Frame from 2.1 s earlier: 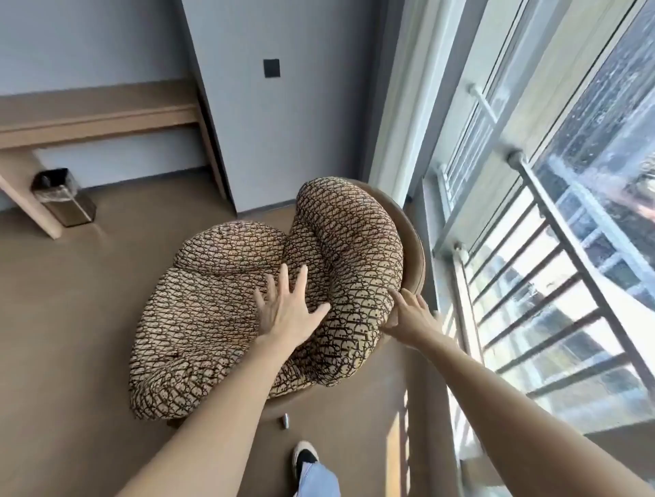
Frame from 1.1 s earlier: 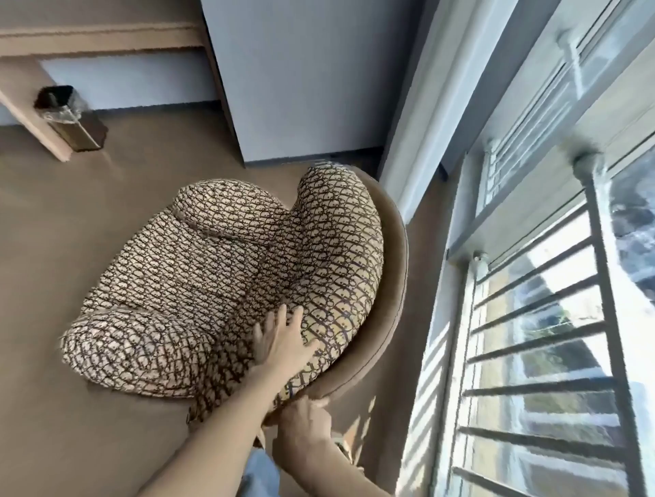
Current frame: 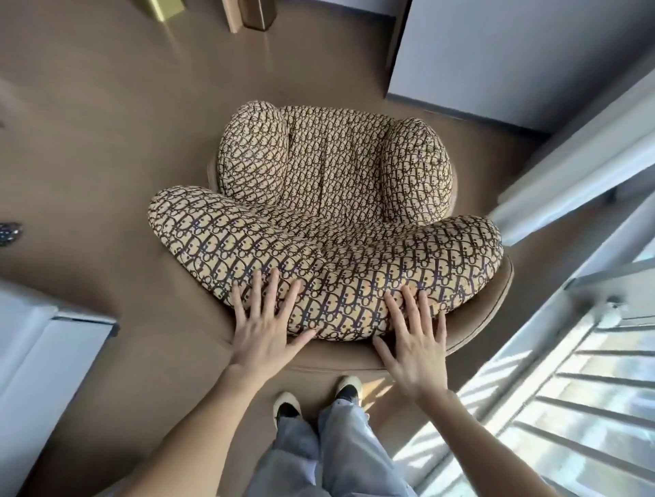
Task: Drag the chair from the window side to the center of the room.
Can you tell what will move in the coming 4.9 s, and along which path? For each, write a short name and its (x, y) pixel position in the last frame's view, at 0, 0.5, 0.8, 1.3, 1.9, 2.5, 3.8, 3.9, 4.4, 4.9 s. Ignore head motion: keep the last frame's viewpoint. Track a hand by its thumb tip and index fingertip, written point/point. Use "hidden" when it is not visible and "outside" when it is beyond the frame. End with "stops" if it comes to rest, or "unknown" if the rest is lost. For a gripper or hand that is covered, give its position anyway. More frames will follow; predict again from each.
patterned swivel armchair: (330, 236) (333, 230) (344, 221) (349, 187) (347, 130) (336, 80) outside outside outside outside
left hand: (313, 327)/(293, 279) (317, 320)/(298, 275) (330, 309)/(309, 267) (334, 252)/(315, 215) (336, 182)/(318, 154) (323, 113)/(309, 89) (307, 10)/outside (306, 5)/outside stops
right hand: (377, 334)/(394, 293) (381, 322)/(392, 289) (395, 309)/(402, 275) (397, 249)/(400, 222) (395, 176)/(396, 157) (376, 115)/(379, 98) (351, 11)/(353, 2) (349, 6)/outside (349, 3)/outside (352, 6)/outside

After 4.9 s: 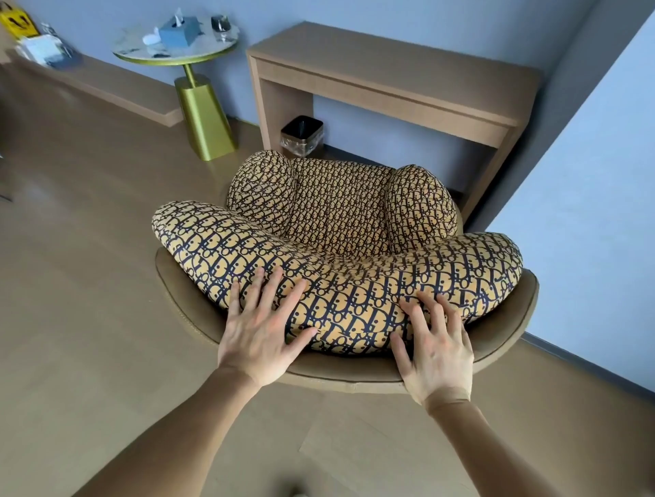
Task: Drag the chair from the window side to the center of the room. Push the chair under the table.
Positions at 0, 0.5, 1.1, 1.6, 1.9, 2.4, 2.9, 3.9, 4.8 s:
patterned swivel armchair: (343, 266) (336, 247) (330, 227) (362, 276) (362, 276) (362, 276) (362, 276) (325, 255) (331, 249)
left hand: (313, 323)/(301, 278) (309, 320)/(297, 275) (164, 294)/(188, 244) (115, 231)/(132, 187) (86, 192)/(110, 159) (107, 153)/(135, 134) (186, 134)/(213, 128) (242, 162)/(258, 158) (263, 171)/(271, 177)
right hand: (399, 333)/(407, 308) (392, 330)/(403, 312) (270, 298)/(278, 257) (165, 237)/(189, 205) (141, 218)/(170, 199) (181, 191)/(201, 189) (204, 177)/(228, 180) (223, 190)/(233, 187) (245, 193)/(248, 196)

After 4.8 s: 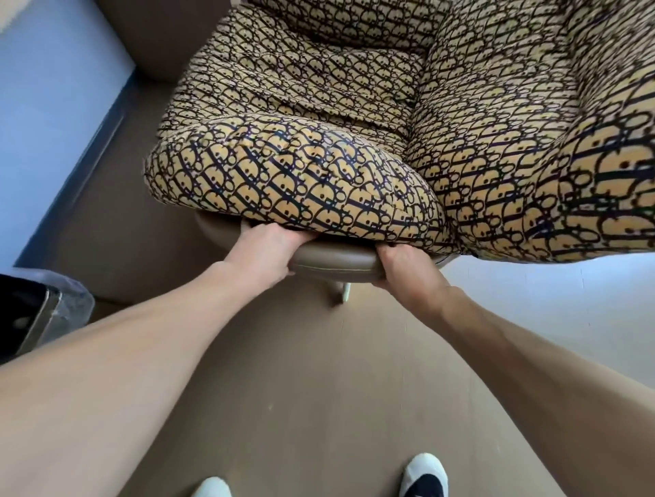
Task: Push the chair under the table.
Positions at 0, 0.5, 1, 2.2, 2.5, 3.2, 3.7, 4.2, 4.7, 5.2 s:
patterned swivel armchair: (394, 123) (381, 143) (397, 134) outside outside outside outside outside outside outside
left hand: (292, 266)/(309, 235) (250, 306)/(282, 284) (244, 300)/(259, 274) outside outside outside outside outside outside outside
right hand: (376, 272)/(380, 261) (351, 327)/(360, 307) (351, 324)/(352, 308) outside outside outside outside outside outside outside

